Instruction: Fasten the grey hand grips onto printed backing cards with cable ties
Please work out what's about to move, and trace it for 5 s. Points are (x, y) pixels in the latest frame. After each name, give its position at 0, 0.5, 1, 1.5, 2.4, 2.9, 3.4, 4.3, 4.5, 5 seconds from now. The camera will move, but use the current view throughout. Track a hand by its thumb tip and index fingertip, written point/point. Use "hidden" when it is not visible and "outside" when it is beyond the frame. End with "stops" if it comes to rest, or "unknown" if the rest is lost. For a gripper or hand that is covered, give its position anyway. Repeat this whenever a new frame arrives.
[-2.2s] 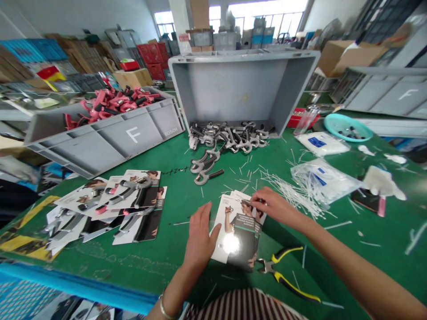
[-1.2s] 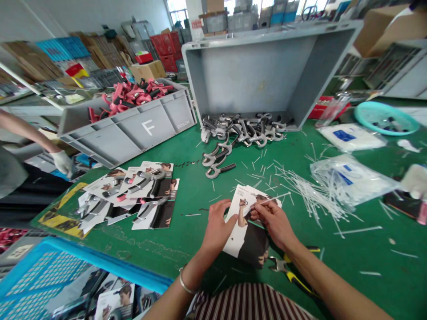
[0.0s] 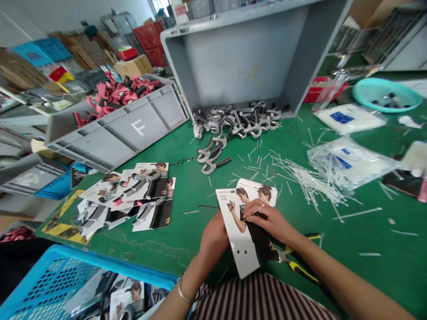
printed backing card: (244, 231) (249, 234) (253, 233) (240, 228) (241, 229) (238, 228) (235, 228) (241, 215) stops
white cable tie: (251, 214) (252, 216) (252, 216) (243, 216) (239, 219) (236, 218) (235, 216) (240, 208) stops
left hand: (237, 225)/(238, 213) (238, 235)/(250, 227) (247, 239)/(258, 240) (235, 228)/(239, 228) (235, 229)/(237, 234) (232, 232)/(237, 229) (231, 230)/(236, 232) (231, 222)/(240, 218) (230, 221)/(237, 216) (232, 223)/(235, 220)
right hand: (249, 218)/(245, 219) (254, 215)/(248, 216) (257, 214)/(254, 214) (250, 215)/(242, 215) (243, 215)/(237, 216) (242, 219)/(235, 219) (241, 215)/(234, 215) (248, 207)/(241, 208) stops

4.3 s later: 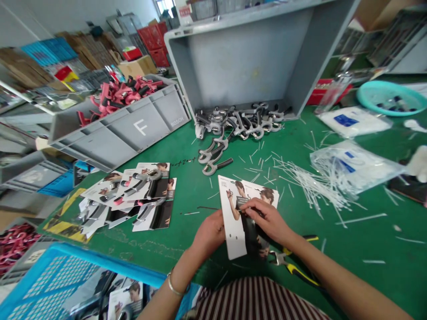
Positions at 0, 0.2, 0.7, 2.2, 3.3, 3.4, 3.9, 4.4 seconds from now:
printed backing card: (242, 218) (242, 217) (241, 218) (243, 220) (251, 220) (253, 220) (257, 224) (260, 225)
white cable tie: hidden hidden hidden hidden (289, 166) (281, 184) (252, 202) (259, 192)
left hand: (231, 225)/(240, 221) (230, 223)/(238, 218) (232, 226)/(235, 223) (235, 219)/(228, 204) (229, 205)/(230, 202) (233, 205)/(235, 203) (237, 204)/(240, 198) (240, 210)/(239, 208)
right hand: (249, 210)/(242, 210) (248, 210)/(242, 210) (247, 211)/(240, 211) (245, 215)/(245, 219) (288, 166)/(287, 168) (276, 187)/(275, 185) (253, 204)/(247, 203) (253, 197)/(253, 199)

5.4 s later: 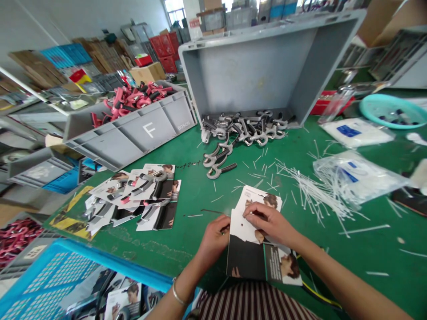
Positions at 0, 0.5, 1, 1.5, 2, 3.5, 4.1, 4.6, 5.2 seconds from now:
printed backing card: (262, 250) (263, 253) (263, 254) (260, 259) (248, 223) (247, 221) (247, 219) (246, 219) (243, 219)
grey hand grip: (220, 172) (220, 172) (220, 172) (220, 172) (219, 170) (245, 221) stops
white cable tie: (250, 213) (249, 216) (249, 216) (234, 219) (234, 234) hidden hidden hidden hidden
left hand: (238, 229)/(241, 231) (237, 233)/(242, 234) (239, 234)/(241, 234) (238, 225)/(236, 221) (232, 231)/(225, 222) (247, 209)/(250, 208) (248, 210)/(249, 210) stops
right hand: (249, 216)/(246, 217) (247, 218)/(244, 220) (247, 221)/(244, 222) (241, 235)/(238, 235) (239, 174)/(233, 171) (249, 224)/(249, 226) (251, 217)/(250, 224) (249, 218)/(249, 224) (249, 212)/(248, 217)

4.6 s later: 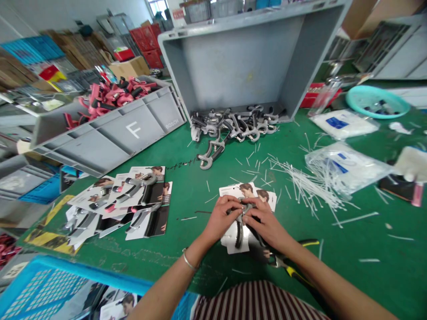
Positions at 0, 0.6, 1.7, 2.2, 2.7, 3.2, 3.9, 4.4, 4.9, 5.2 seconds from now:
printed backing card: (242, 219) (239, 219) (241, 218) (240, 216) (242, 217) (241, 210) (252, 216) (246, 213) (255, 214) (251, 214)
grey hand grip: (241, 220) (240, 221) (239, 218) (239, 217) (242, 218) (247, 214) (256, 214) (245, 212) (255, 216) (253, 214)
yellow and black cutting pliers: (290, 264) (290, 264) (290, 264) (290, 264) (290, 264) (290, 264) (290, 264) (290, 264) (299, 268) (314, 268)
left hand: (242, 211)/(244, 210) (241, 210)/(243, 211) (230, 240)/(232, 234) (237, 235)/(239, 235) (239, 236)/(240, 235) (247, 224)/(250, 232) (236, 241)/(233, 231) (240, 244)/(238, 230) (242, 227)/(234, 209) (242, 220)/(237, 204)
right hand: (245, 217)/(245, 223) (244, 211)/(244, 216) (244, 232)/(244, 240) (242, 234)/(241, 235) (248, 232)/(252, 240) (247, 241)/(250, 242) (247, 239)/(246, 240) (242, 238)/(243, 245) (306, 277)/(291, 242) (320, 268)/(306, 258)

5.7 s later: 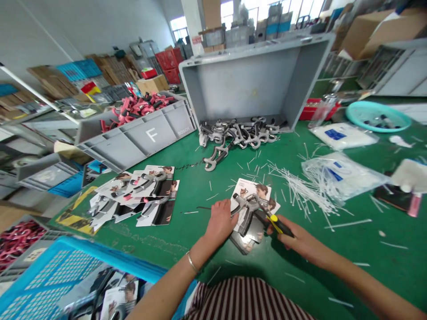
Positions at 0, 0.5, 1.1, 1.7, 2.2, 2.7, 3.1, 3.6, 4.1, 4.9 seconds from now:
printed backing card: (249, 212) (244, 216) (241, 217) (239, 219) (240, 219) (239, 225) (197, 190) (148, 189) stops
grey hand grip: (248, 210) (240, 213) (237, 212) (233, 216) (234, 215) (233, 215) (194, 190) (147, 188) stops
yellow and black cutting pliers: (276, 221) (257, 213) (253, 211) (239, 214) (239, 213) (237, 217) (265, 230) (286, 236) (289, 239) (289, 239)
printed backing card: (260, 202) (260, 202) (260, 202) (260, 202) (260, 202) (260, 202) (260, 202) (249, 223) (245, 221) (246, 214)
left hand: (235, 214)/(233, 205) (228, 214)/(229, 203) (226, 213)/(229, 204) (224, 212)/(228, 203) (224, 214)/(228, 205) (224, 215)/(228, 206) (172, 191)/(173, 185) (234, 220)/(227, 203) (229, 217)/(223, 210) (228, 217)/(225, 205)
right hand: (280, 237)/(267, 223) (270, 217)/(254, 196) (263, 217)/(257, 212) (252, 216)/(236, 201) (253, 216)/(244, 213) (241, 221)/(234, 214) (271, 242)/(266, 223) (291, 224)/(287, 212) (295, 188)/(296, 193) (297, 188)/(289, 186)

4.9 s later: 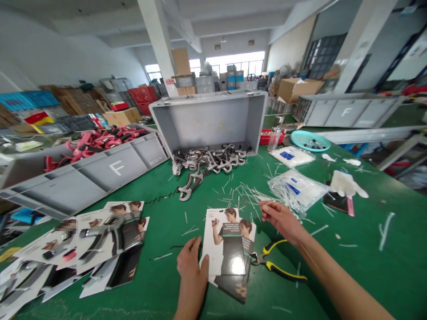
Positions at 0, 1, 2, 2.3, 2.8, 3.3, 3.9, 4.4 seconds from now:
printed backing card: (224, 244) (224, 238) (217, 253) (217, 253) (213, 249) (215, 251) (213, 254) (217, 269)
white cable tie: (260, 208) (229, 252) (247, 246) (252, 237) (230, 247) (228, 254) (234, 249) (242, 249)
left hand: (205, 251)/(202, 237) (207, 239)/(208, 233) (203, 264)/(198, 247) (201, 262)/(198, 247) (229, 263)/(232, 262) (199, 254)/(198, 247) (206, 248)/(218, 247) (206, 258)/(211, 253)
right hand: (264, 208)/(258, 206) (230, 252)/(231, 253) (244, 230)/(250, 219) (255, 218)/(257, 221) (230, 239)/(232, 239) (233, 245)/(233, 248) (230, 250)/(232, 251) (239, 248)/(235, 245)

